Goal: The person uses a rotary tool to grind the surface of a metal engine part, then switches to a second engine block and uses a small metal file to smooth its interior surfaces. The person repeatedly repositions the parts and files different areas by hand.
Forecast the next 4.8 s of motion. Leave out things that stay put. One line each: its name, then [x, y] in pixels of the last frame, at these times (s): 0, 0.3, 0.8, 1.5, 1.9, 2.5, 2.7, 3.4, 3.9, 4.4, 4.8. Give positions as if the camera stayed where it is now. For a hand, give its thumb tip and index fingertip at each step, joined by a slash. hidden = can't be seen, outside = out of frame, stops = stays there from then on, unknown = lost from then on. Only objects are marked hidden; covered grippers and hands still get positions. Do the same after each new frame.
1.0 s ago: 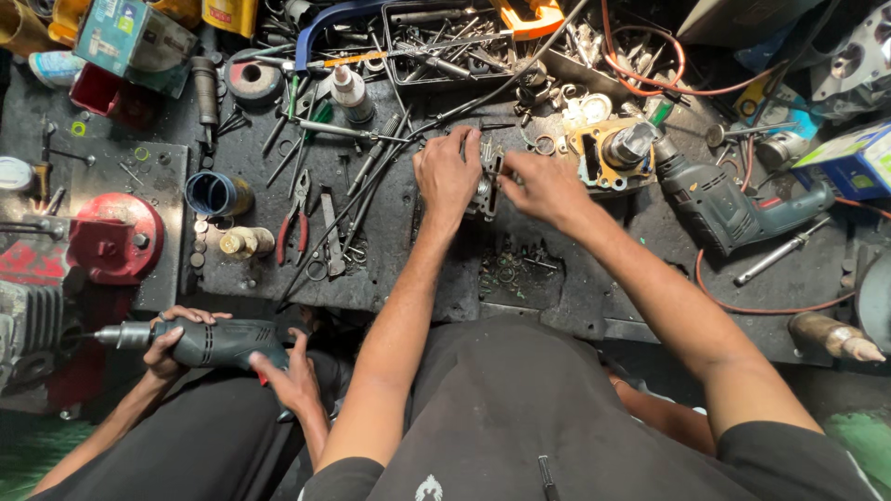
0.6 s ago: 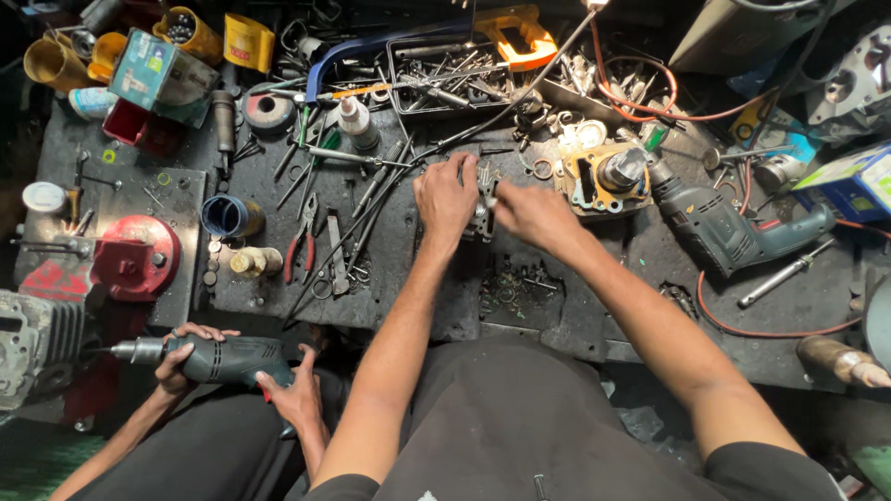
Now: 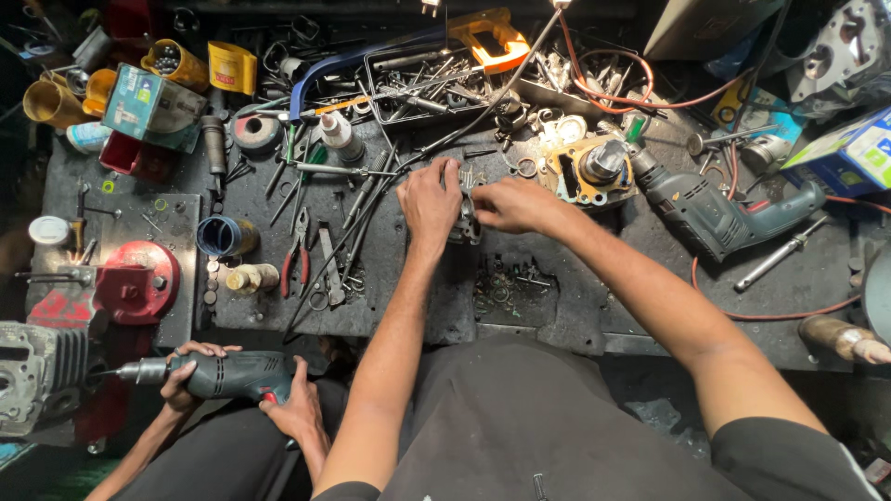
right hand: [477, 219]/[478, 209] [485, 218]/[487, 208] [482, 211]/[483, 200] [491, 222]/[491, 212] [490, 201]/[497, 193] [491, 211]/[497, 200] [490, 207]/[503, 199] [486, 208]/[493, 202] [481, 213]/[487, 205] [484, 207]/[493, 199] [485, 237]/[489, 235]

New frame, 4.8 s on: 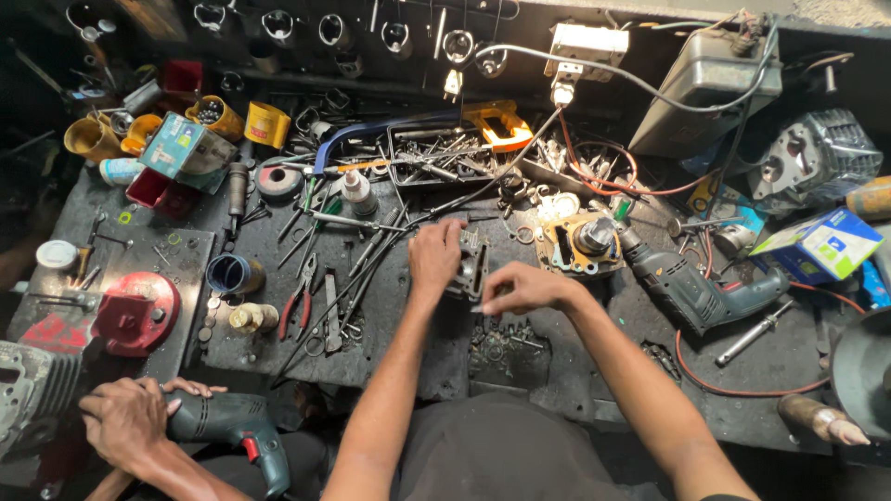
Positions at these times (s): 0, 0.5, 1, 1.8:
small finned aluminium cylinder head: [468, 269] [451, 275] [465, 298] [468, 310]
small flat metal file: [479, 309] [508, 305] [496, 306] hidden
left hand: [450, 221]/[458, 223] [425, 300]/[403, 283] [458, 245]/[456, 245] [468, 250]/[466, 251]
right hand: [480, 297]/[484, 295] [509, 318]/[506, 301] [488, 316]/[490, 300] [483, 334]/[483, 325]

